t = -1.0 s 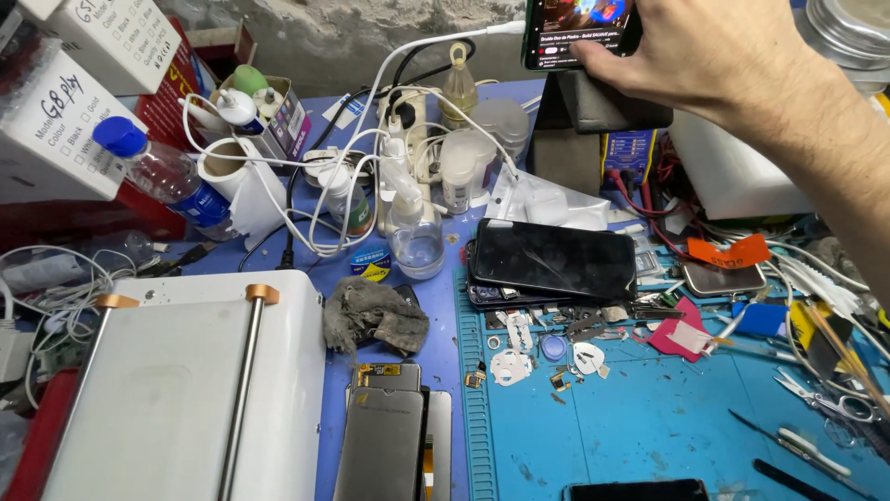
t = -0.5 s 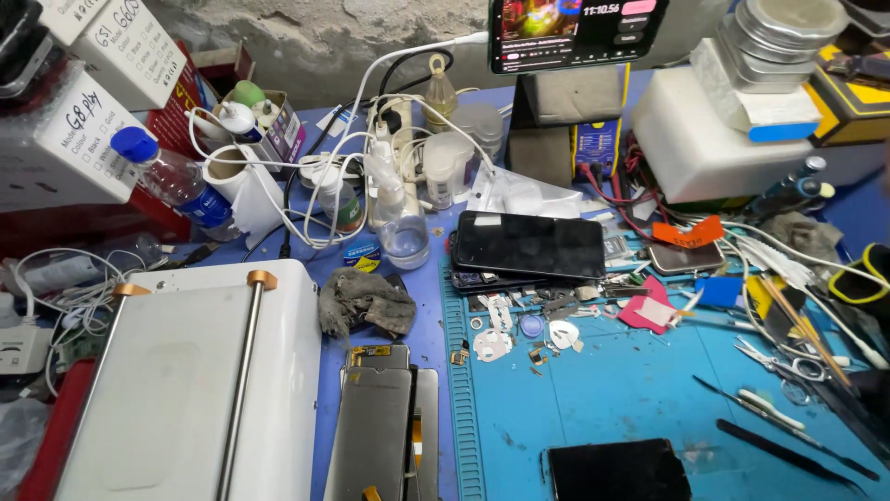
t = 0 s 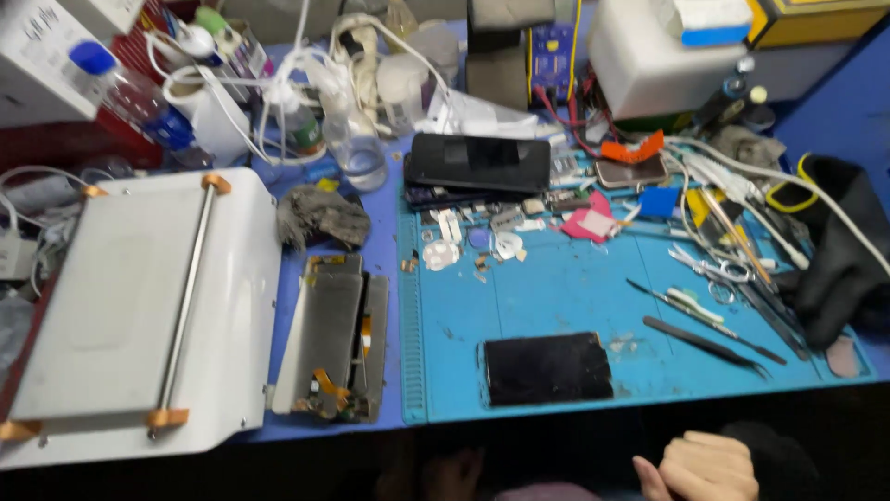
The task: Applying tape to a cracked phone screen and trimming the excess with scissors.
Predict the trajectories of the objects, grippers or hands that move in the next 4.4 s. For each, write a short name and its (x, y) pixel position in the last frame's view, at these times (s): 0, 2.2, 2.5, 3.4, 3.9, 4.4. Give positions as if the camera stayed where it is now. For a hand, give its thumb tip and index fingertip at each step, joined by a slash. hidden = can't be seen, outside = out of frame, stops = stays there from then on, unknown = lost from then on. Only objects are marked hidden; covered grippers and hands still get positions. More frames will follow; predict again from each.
roll of masking tape: hidden hidden (641, 364) (557, 346) (704, 340) (676, 321)
left hand: (479, 461)/(473, 452) (520, 391)/(522, 369) (539, 379)/(517, 336) (493, 346)/(487, 351) (456, 343)/(440, 357) (459, 343)/(440, 353)

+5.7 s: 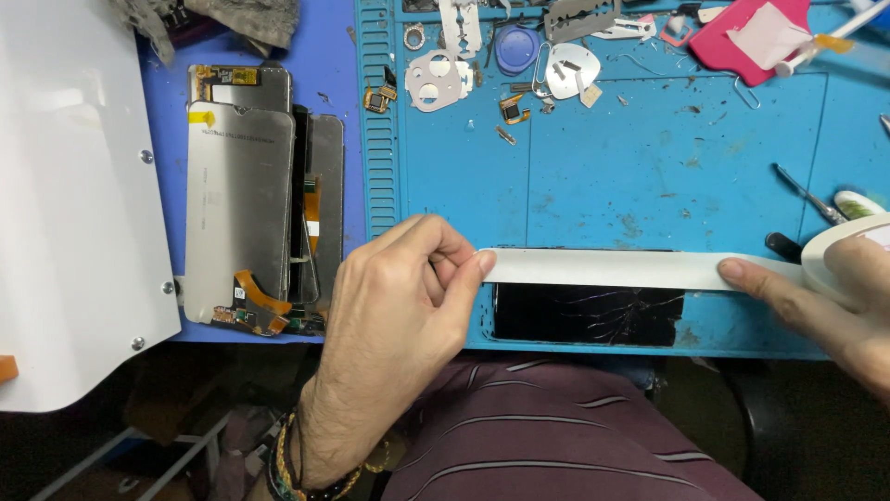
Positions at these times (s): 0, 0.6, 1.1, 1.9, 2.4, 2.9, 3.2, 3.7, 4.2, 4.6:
roll of masking tape: (859, 267) (858, 269) (869, 258) outside outside hidden hidden hidden hidden outside
left hand: (484, 257)/(455, 280) (485, 256)/(459, 274) (498, 254)/(451, 266) (579, 369)/(514, 269) (752, 421)/(728, 275) (692, 365)/(715, 293) (681, 356)/(721, 301) (692, 314)/(724, 308) (711, 280)/(710, 269) (700, 280)/(700, 281)
right hand: (817, 294)/(727, 242) (815, 294)/(731, 239) (816, 306)/(726, 238) (763, 301)/(722, 231) (736, 318)/(746, 218) (761, 278)/(842, 263) (812, 281)/(798, 264) (779, 293)/(804, 278) (710, 303)/(789, 286) (795, 293)/(791, 298)

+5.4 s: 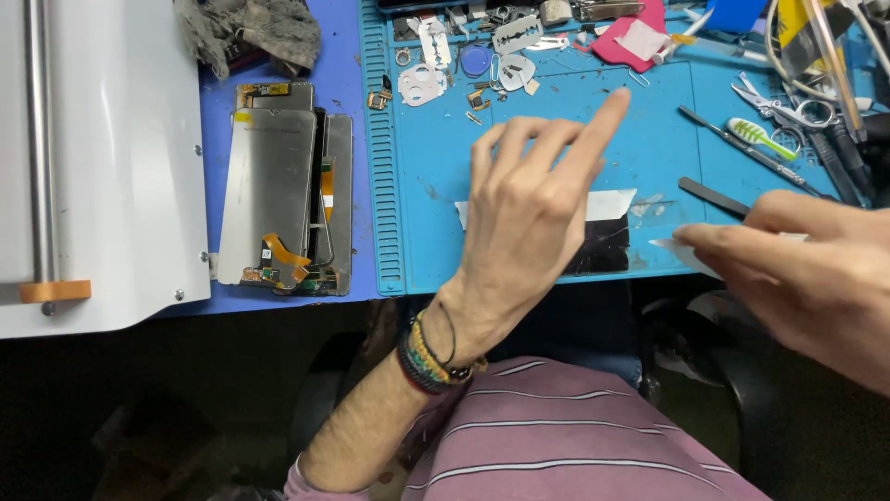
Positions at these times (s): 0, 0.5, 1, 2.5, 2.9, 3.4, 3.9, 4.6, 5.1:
roll of masking tape: (786, 250) (768, 246) (749, 241) (767, 246) (753, 238) (751, 239) (734, 230) (731, 225) (732, 222)
left hand: (588, 160)/(618, 93) (695, 333)/(623, 180) (631, 253)/(616, 258) (467, 248)/(452, 264) (472, 251)/(458, 264) (471, 252)/(455, 270) (469, 252)/(457, 269) (470, 250)/(455, 266) (469, 256)/(453, 261)
right hand: (702, 246)/(677, 235) (720, 218)/(700, 202) (665, 255)/(629, 223) (772, 234)/(746, 221) (728, 275)/(662, 238) (734, 273)/(657, 266) (697, 279)/(637, 247) (689, 275)/(627, 243) (685, 275)/(628, 238)

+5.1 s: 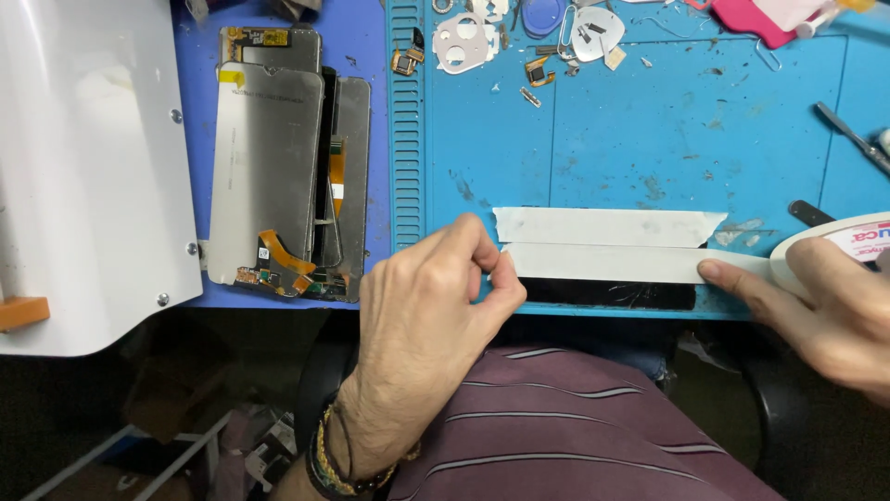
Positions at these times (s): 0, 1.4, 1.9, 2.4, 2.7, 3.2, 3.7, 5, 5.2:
roll of masking tape: (843, 257) outside outside outside outside outside outside outside (859, 485)
left hand: (496, 263)/(476, 273) (735, 408)/(736, 276) (705, 390)/(739, 275) (706, 305)/(722, 291) (741, 289)/(739, 277) (734, 286)/(729, 279) (735, 287)/(721, 288) (716, 423)/(689, 444) (701, 440)/(669, 458)
right hand: (754, 304)/(695, 251) (774, 309)/(730, 258) (794, 294)/(818, 290) (787, 280)/(796, 284) (789, 285)/(814, 295) (785, 281)/(820, 303) (769, 338)/(777, 320) (750, 485)/(736, 392) (767, 480)/(707, 397)

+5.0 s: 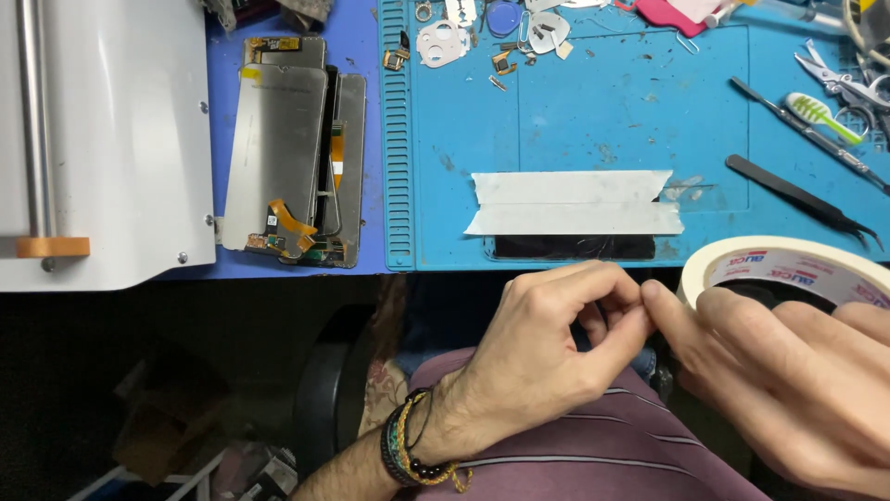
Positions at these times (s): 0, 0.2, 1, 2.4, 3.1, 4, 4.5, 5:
roll of masking tape: (790, 292) (756, 327) (789, 245) (775, 241) (774, 246) (788, 249) (789, 245) hidden
left hand: (646, 310)/(627, 332) (632, 319)/(609, 342) (480, 249)/(458, 277) (483, 248)/(462, 267) (478, 246)/(460, 266) (457, 237)/(450, 245) (620, 335)/(614, 237) (650, 289)/(677, 235)
right hand: (682, 360)/(658, 279) (692, 349)/(632, 281) (753, 284)/(666, 248) (724, 286)/(649, 236) (723, 285)/(651, 239) (709, 287)/(654, 237) (712, 275)/(655, 243) (717, 237)/(767, 253)

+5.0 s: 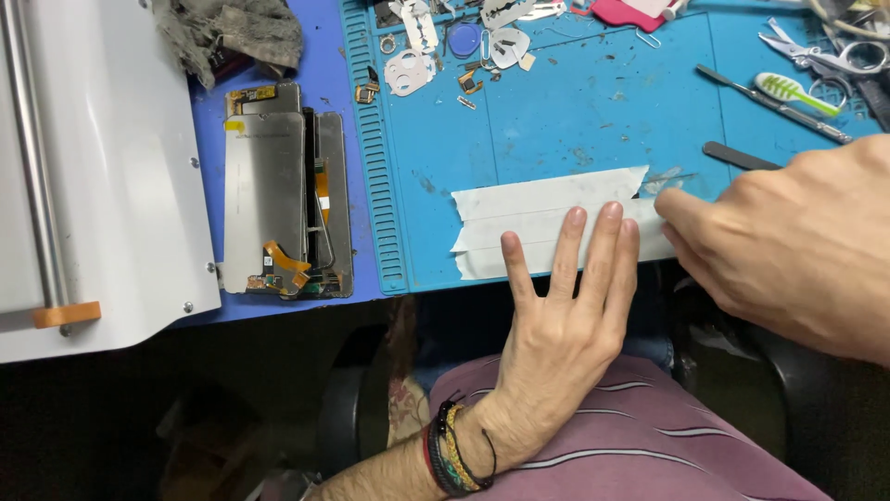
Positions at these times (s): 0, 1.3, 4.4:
cracked phone screen: (553, 225) (553, 225) (510, 189)
left hand: (617, 281)/(633, 224) (625, 234)/(618, 241) (538, 156)/(518, 137)
right hand: (679, 220)/(731, 229) (684, 259)/(699, 278) outside

